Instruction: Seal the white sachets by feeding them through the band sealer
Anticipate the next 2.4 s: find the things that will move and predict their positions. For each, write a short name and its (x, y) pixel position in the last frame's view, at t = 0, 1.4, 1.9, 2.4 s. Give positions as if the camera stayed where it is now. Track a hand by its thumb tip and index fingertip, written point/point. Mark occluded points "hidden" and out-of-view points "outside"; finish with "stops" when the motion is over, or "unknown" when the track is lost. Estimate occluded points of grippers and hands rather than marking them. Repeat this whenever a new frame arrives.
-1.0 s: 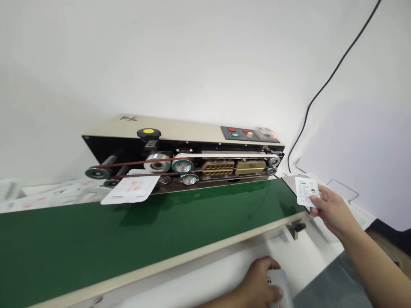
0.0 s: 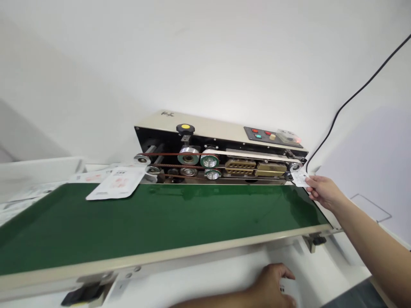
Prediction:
white sachet: (300, 177) (263, 181) stops
left hand: outside/(294, 281) (282, 306)/(293, 278) outside/(294, 283) (292, 307)/(294, 284)

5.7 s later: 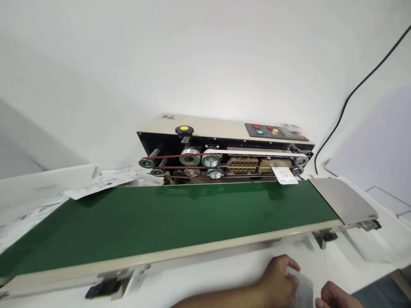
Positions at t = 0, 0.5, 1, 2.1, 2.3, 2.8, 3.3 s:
white sachet: (303, 290) (299, 290) (386, 220) (309, 173) (305, 174) (295, 175) (280, 176)
left hand: (295, 284)/(298, 270) (301, 276)/(294, 267) (305, 268)/(297, 268) (313, 290)/(297, 268) (314, 292)/(298, 268) (308, 293)/(298, 269) (312, 291)/(298, 267)

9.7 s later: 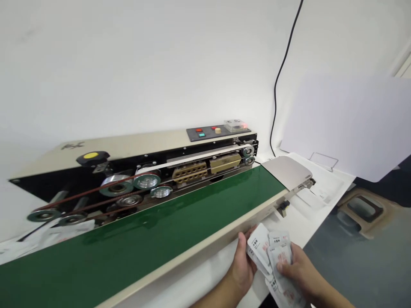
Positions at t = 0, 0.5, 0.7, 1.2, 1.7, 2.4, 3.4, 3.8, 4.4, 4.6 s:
bunch of white sachets: (275, 261) (269, 258) (273, 256) (272, 259) (272, 256) (265, 251) (265, 254) (266, 254) (268, 267) (271, 264)
white sachet: hidden hidden hidden hidden hidden hidden (265, 284) (268, 281) (291, 267) (311, 237)
left hand: (243, 231)/(257, 228) (264, 237)/(260, 229) (267, 244)/(262, 230) (266, 246)/(259, 229) (270, 248)/(261, 229) (269, 245)/(264, 232) (269, 247)/(263, 234) (269, 247)/(263, 235) (270, 247)/(268, 235) (270, 248)/(269, 236)
right hand: (279, 265)/(270, 247) (272, 263)/(267, 242) (276, 256)/(273, 241) (274, 243)/(274, 233) (273, 242)/(284, 225) (265, 259)/(266, 257) (270, 275)/(265, 272) (267, 283)/(262, 275) (291, 254)/(284, 246) (307, 228)/(305, 225)

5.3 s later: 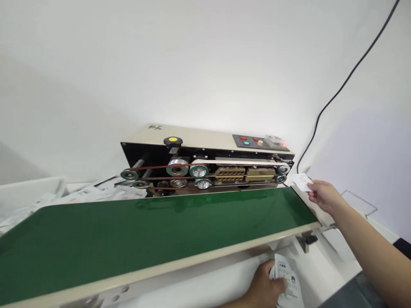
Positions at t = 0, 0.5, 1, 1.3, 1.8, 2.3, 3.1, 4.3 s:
bunch of white sachets: (288, 282) (287, 277) (288, 288) (288, 288) (286, 279) (287, 278) (287, 278) outside
white sachet: (302, 182) (294, 180) (345, 271) (339, 297) (319, 221) (311, 190) (286, 179) (257, 182)
left hand: (285, 285)/(289, 269) (283, 284)/(289, 268) (287, 281)/(288, 268) (290, 283)/(290, 270) (285, 282)/(285, 266) (286, 283)/(287, 267) (285, 284)/(290, 268) (297, 284)/(293, 272)
right hand: (305, 185)/(306, 183) (299, 183)/(299, 180) (339, 240)/(333, 248) outside/(324, 299) unknown

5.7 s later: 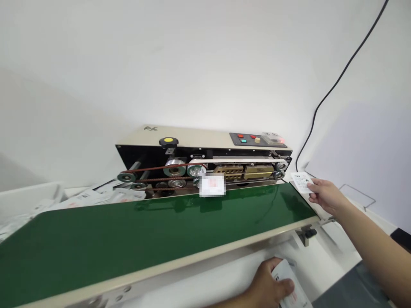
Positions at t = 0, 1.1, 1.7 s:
white sachet: (302, 183) (280, 178) (262, 180)
right hand: (304, 185)/(306, 183) (296, 177)/(296, 177) (296, 292)/(291, 271)

